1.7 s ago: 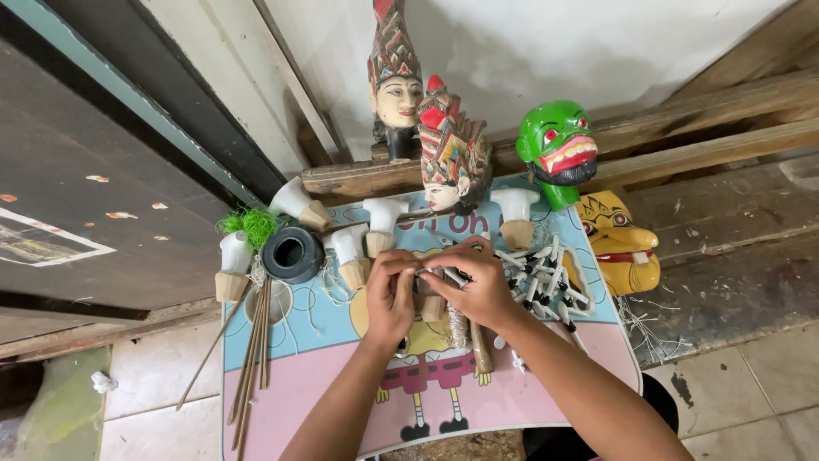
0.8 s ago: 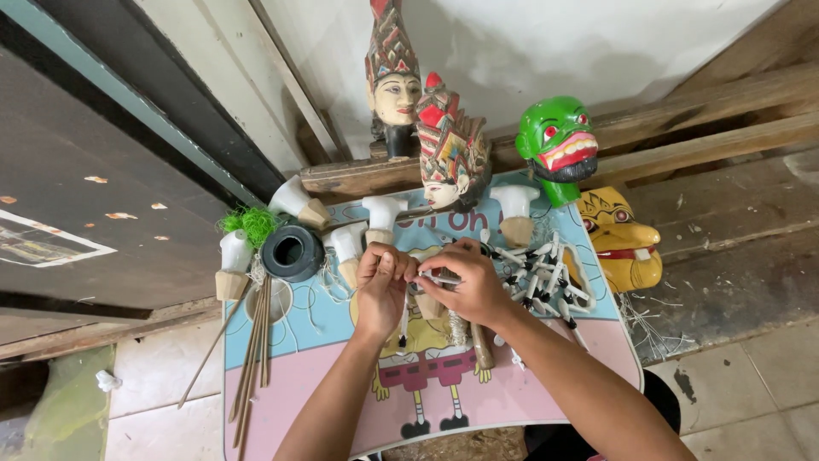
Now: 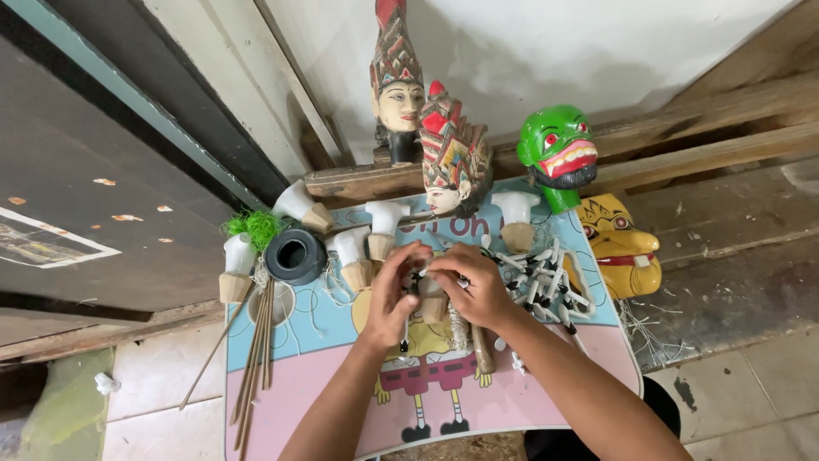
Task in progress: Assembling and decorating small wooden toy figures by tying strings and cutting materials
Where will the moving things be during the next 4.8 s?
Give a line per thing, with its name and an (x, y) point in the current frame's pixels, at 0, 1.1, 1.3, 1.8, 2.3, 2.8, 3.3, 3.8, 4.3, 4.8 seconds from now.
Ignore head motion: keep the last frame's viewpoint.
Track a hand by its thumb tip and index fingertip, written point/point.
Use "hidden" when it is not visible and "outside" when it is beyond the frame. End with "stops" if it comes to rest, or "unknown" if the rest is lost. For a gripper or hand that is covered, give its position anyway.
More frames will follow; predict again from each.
white jointed puppet arm: (517, 362) (517, 362) (517, 362) (517, 362) (525, 364) (529, 379) stops
left hand: (418, 296)/(421, 242) (428, 271)/(436, 268) (427, 269)/(435, 268) (422, 267)/(427, 264) (429, 267)/(431, 264) (430, 268)/(432, 267) (436, 275)/(435, 268) (432, 273)/(435, 266) stops
right hand: (432, 270)/(424, 267) (437, 277)/(435, 273) (439, 277)/(439, 275) (431, 269)/(425, 263) (448, 267)/(437, 260) (451, 273)/(444, 274) (441, 278)/(442, 283) (437, 276)/(466, 288) (437, 271)/(459, 290) (442, 266)/(464, 294)

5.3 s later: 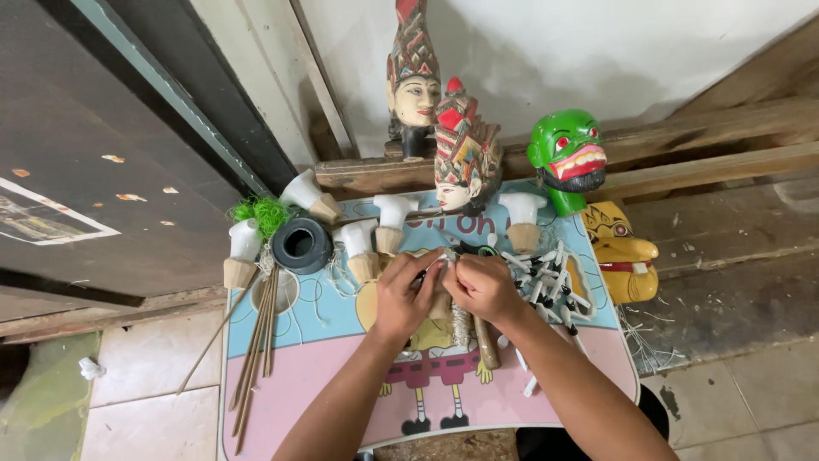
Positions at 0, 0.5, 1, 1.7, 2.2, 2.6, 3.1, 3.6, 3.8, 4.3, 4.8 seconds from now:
small white and black puppet arm: (429, 271) (434, 280) (448, 270) (454, 274) (454, 274) (454, 277) (451, 278) (451, 280) (448, 283) (450, 278) (450, 270)
left hand: (440, 262)/(444, 251) (446, 276)/(445, 273) (434, 266)/(434, 260) (424, 262)/(428, 266) (430, 265)/(439, 266) (410, 257)/(424, 275) (403, 256)/(404, 278) (392, 253)/(392, 273) (392, 254)/(392, 274) (381, 252)/(380, 271) (394, 248)/(405, 252)
right hand: (449, 262)/(473, 290) (443, 276)/(444, 286) (444, 271)/(437, 252) (429, 279)/(441, 241) (433, 274)/(435, 265) (434, 276)/(437, 269) (430, 278)/(436, 272) (431, 276)/(440, 271) (434, 277)/(440, 271) (433, 276)/(439, 269) (442, 264)/(437, 262)

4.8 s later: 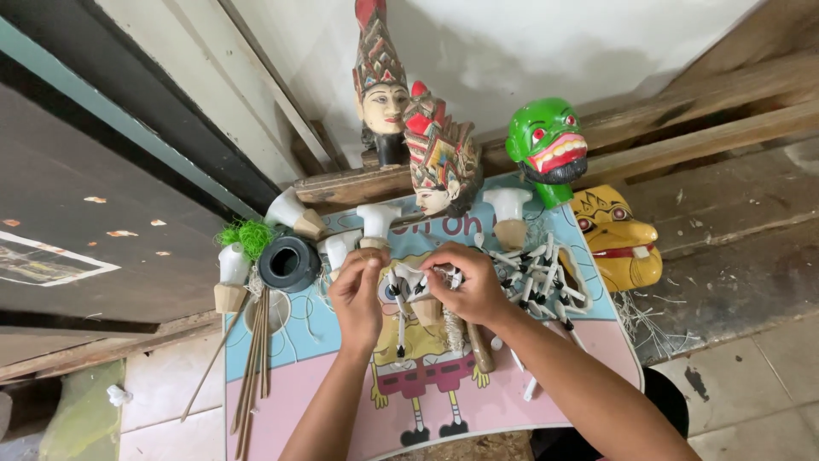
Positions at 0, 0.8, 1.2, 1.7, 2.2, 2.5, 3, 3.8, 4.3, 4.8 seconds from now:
short white string: (404, 266) (423, 258) (429, 262) (429, 266) (425, 268) (423, 268) (416, 268) (406, 267) (417, 260) (423, 259)
left hand: (375, 259)/(386, 262) (405, 267)/(398, 250) (425, 275)/(418, 260) (436, 282)/(423, 266) (431, 281)/(419, 264) (432, 285)/(418, 262) (427, 280)/(427, 273) (353, 291)/(365, 295) (352, 291)/(360, 300) (381, 281)/(384, 271)
right hand: (425, 271)/(418, 269) (442, 254)/(439, 251) (440, 252)/(439, 249) (434, 259)/(433, 257) (430, 262)/(426, 260) (428, 264)/(426, 260) (431, 265)/(424, 262) (433, 261)/(429, 260) (445, 252)/(443, 250) (443, 252)/(442, 250)

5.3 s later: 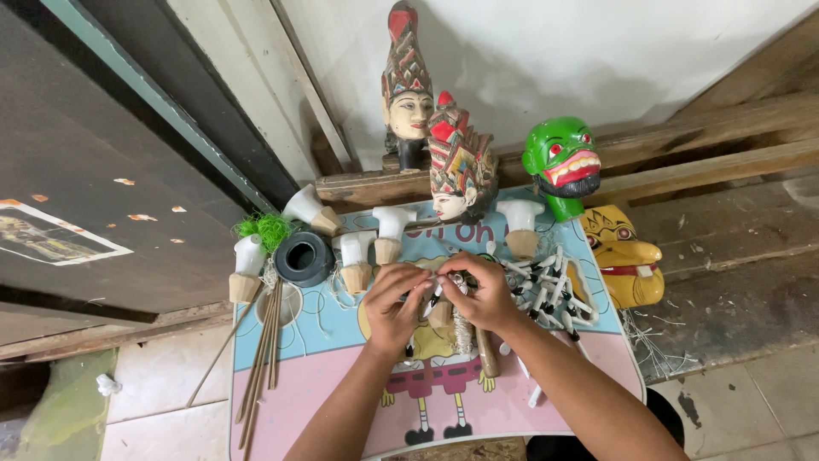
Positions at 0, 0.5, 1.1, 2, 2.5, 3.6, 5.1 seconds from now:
small white and black puppet arm: (435, 293) (423, 290) (414, 290) stops
left hand: (433, 281)/(432, 274) (430, 278)/(408, 267) (443, 290)/(428, 270) stops
right hand: (438, 277)/(436, 272) (443, 277)/(435, 265) (440, 276)/(436, 276) (450, 263)/(446, 259) (431, 275)/(428, 272) (450, 261)/(446, 260) (439, 276)/(439, 272)

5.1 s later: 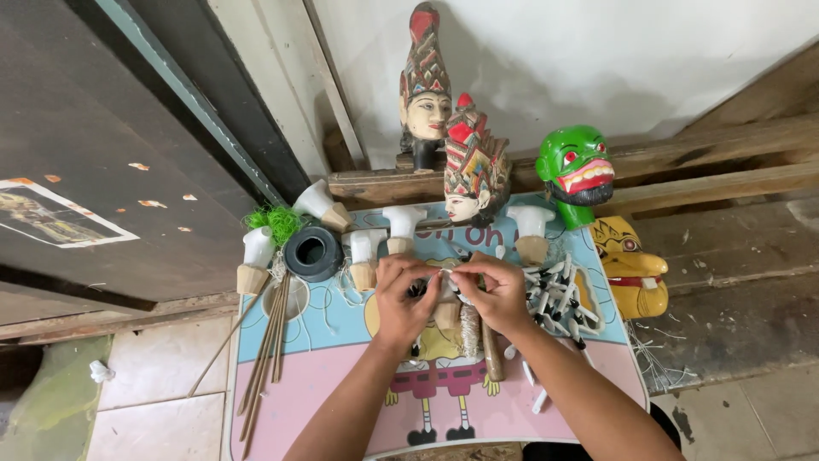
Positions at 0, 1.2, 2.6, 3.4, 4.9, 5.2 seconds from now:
right hand: (450, 277)/(450, 273) (446, 271)/(442, 271) (449, 271)/(449, 265) (450, 271)/(449, 268) (448, 267)/(445, 268) (446, 269)/(446, 256)

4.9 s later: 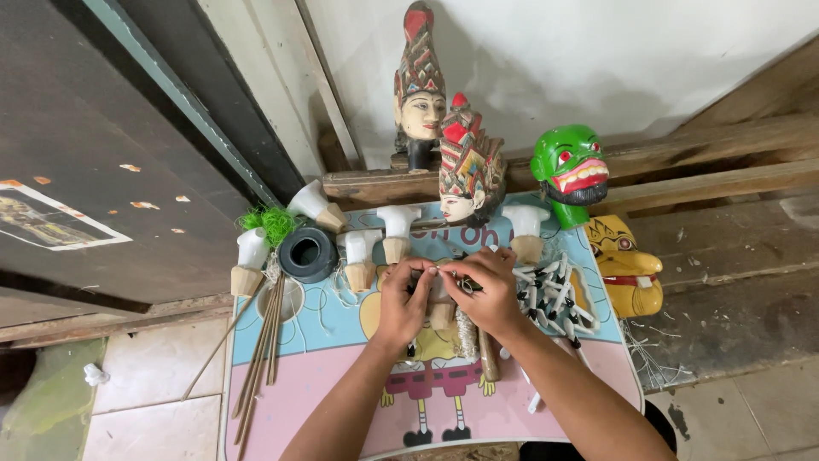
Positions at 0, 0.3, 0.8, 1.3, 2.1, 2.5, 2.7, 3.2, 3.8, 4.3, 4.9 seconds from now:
left hand: (432, 268)/(435, 270) (435, 269)/(435, 268) (447, 277)/(446, 269) (445, 274)/(447, 269) (440, 272)/(441, 270) (435, 270)/(435, 269) (436, 270)/(437, 270) (444, 277)/(443, 274) stops
right hand: (444, 267)/(440, 268) (442, 269)/(441, 256) (449, 269)/(446, 266) (460, 263)/(462, 261) (457, 259)/(450, 254) (458, 256)/(452, 255) (456, 263)/(456, 265) (461, 266)/(457, 266) (463, 269)/(458, 267) (459, 270)/(455, 266) (457, 269)/(452, 269)

